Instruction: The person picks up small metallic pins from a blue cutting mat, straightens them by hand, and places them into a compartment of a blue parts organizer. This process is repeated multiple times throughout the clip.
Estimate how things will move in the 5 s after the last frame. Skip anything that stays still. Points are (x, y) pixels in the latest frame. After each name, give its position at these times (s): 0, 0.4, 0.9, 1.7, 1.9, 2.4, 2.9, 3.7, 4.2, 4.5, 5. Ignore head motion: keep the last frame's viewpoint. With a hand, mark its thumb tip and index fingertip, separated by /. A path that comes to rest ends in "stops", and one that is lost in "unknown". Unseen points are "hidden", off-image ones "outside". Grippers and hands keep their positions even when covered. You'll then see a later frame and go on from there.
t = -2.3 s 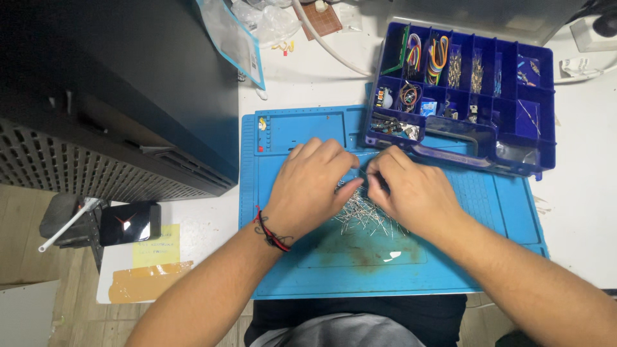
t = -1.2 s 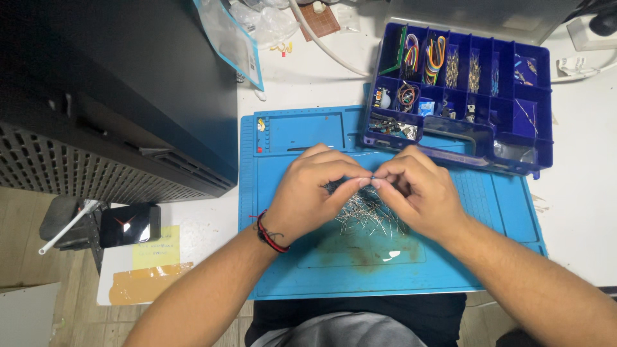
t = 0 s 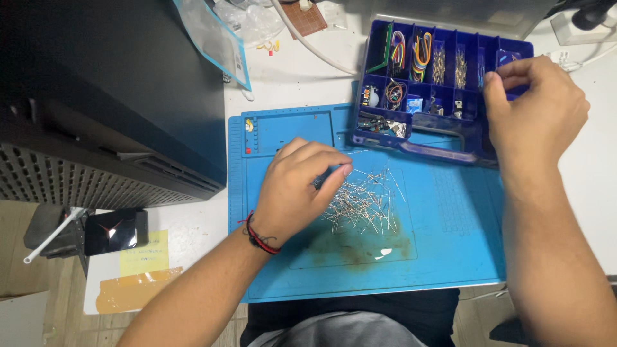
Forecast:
left hand: (348, 168)/(348, 166) (335, 174)/(336, 164) (333, 174)/(335, 170) (334, 175)/(336, 173) (335, 175)/(337, 174) (337, 179)/(336, 174) (336, 182)/(338, 175) (339, 185)/(338, 180) (340, 184)/(341, 174) (339, 177)/(342, 171) (342, 166)/(345, 162)
right hand: (495, 75)/(502, 77) (404, 146)/(405, 140) (372, 173)/(362, 158) (377, 178)/(384, 170) (376, 176)/(382, 164) (368, 174)/(380, 179) (370, 181)/(383, 183) (372, 179)/(382, 185) (364, 175)/(372, 180) (363, 175)/(365, 178) (374, 165)/(372, 158)

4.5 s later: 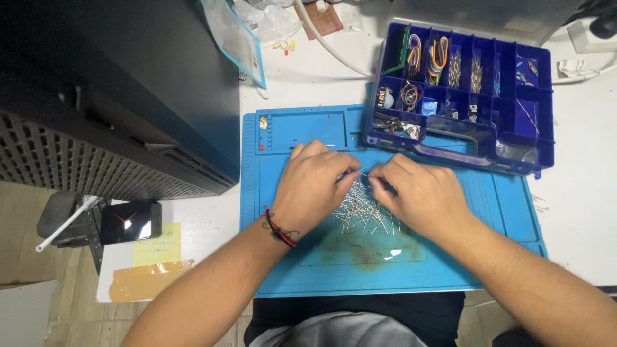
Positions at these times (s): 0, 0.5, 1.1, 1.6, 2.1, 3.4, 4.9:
thin metal pin (resistor): (363, 174) (374, 162) (375, 170) (376, 172) (384, 178) hidden hidden
left hand: (352, 176)/(355, 169) (358, 164)/(360, 160) (367, 169)/(373, 163) (367, 168)/(370, 164) (359, 158)/(362, 152) (367, 175)/(365, 156) (371, 175)/(368, 167)
right hand: (376, 175)/(379, 178) (388, 165)/(386, 158) (385, 170)/(386, 162) (383, 171)/(382, 170) (387, 168)/(392, 169) (481, 49)/(480, 53) (377, 162)/(372, 163)

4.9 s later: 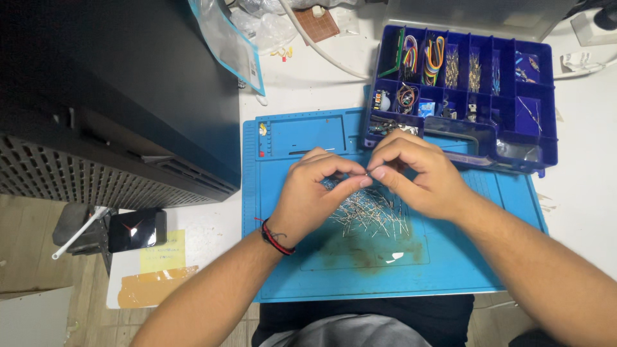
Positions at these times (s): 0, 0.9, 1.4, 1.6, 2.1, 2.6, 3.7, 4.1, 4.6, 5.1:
thin metal pin (resistor): (368, 173) (371, 173) (366, 173) (367, 169) (369, 169) (370, 171) (451, 86) hidden hidden hidden
left hand: (367, 180)/(364, 173) (369, 180)/(371, 174) (362, 174)/(366, 167) (366, 177)/(365, 166) (362, 172)/(365, 165) (361, 173)/(363, 173) (359, 170)/(357, 154) (313, 171)/(344, 151) (342, 205)/(369, 178) (358, 193)/(355, 191)
right hand: (373, 167)/(368, 169) (377, 165)/(375, 170) (372, 169)/(370, 168) (377, 164)/(375, 164) (378, 164)/(376, 165) (378, 166)/(376, 165) (452, 88)/(459, 78) (457, 74)/(465, 69) (411, 127)/(412, 128) (401, 152)/(403, 150)

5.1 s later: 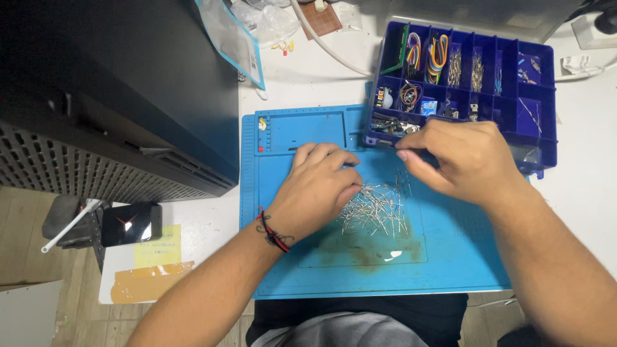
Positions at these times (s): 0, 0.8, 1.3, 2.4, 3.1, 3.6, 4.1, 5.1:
thin metal pin (resistor): hidden (369, 175) (371, 168) (372, 171) (374, 177) (357, 157) (359, 162) (364, 169)
left hand: (358, 190)/(355, 188) (359, 175)/(356, 175) (355, 171)/(358, 170) (365, 173)/(367, 169) (365, 182)/(367, 180) (351, 160)/(356, 151) (353, 161)/(361, 152) (358, 171)/(369, 161)
right hand: (402, 150)/(404, 148) (384, 173)/(382, 172) (385, 162)/(389, 165) (379, 167)/(377, 166) (392, 163)/(392, 170) (403, 178)/(384, 180) (395, 176)/(386, 179) (380, 170)/(380, 166)

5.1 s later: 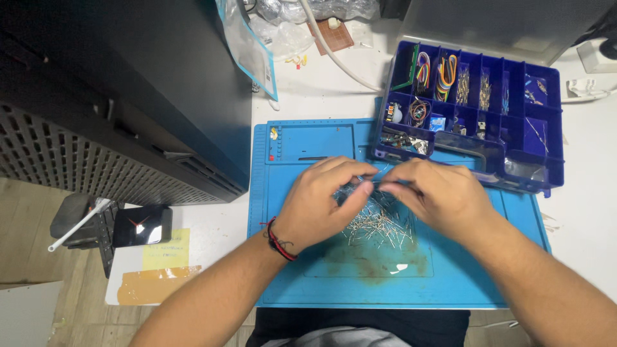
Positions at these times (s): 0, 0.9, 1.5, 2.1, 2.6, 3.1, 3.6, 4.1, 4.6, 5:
left hand: (368, 183)/(379, 173) (373, 183)/(377, 181) (370, 185)/(375, 183) (372, 188)/(382, 185) (374, 186)/(380, 185) (372, 182)/(377, 179) (371, 183)/(378, 175) (365, 182)/(360, 146) (371, 181)/(378, 173) (372, 184)/(381, 177)
right hand: (389, 182)/(389, 179) (383, 180)/(385, 178) (385, 184)/(388, 182) (387, 187)/(386, 185) (387, 182)/(386, 181) (387, 179)/(390, 173) (387, 176)/(386, 178) (399, 171)/(404, 162) (389, 179)/(393, 161) (385, 181)/(391, 161)

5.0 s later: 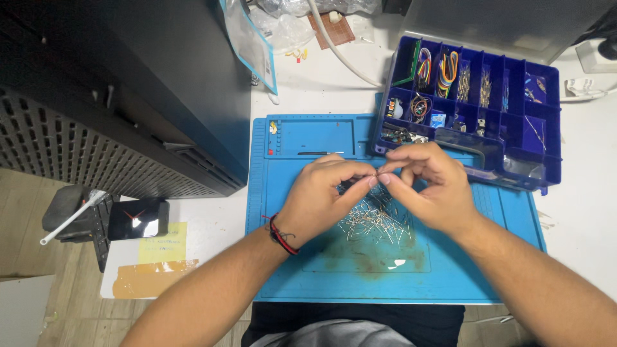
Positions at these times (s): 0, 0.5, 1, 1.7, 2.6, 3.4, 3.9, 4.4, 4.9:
thin metal pin (resistor): (376, 173) (362, 157) (360, 158) (364, 162) (366, 159) (369, 163) (374, 168) stops
left hand: (372, 180)/(381, 173) (356, 163)/(365, 150) (359, 165)/(362, 157) (363, 167)/(370, 155) (360, 167)/(365, 153) (359, 160)/(367, 155) (361, 167)/(369, 163) (367, 172)/(373, 168) (366, 174)/(377, 168)
right hand: (384, 177)/(391, 157) (391, 171)/(392, 163) (394, 179)/(400, 184) (391, 181)/(399, 179) (387, 171)/(385, 168) (387, 172)/(390, 164) (385, 171)/(397, 155) (380, 172)/(383, 169) (385, 170)/(385, 170)

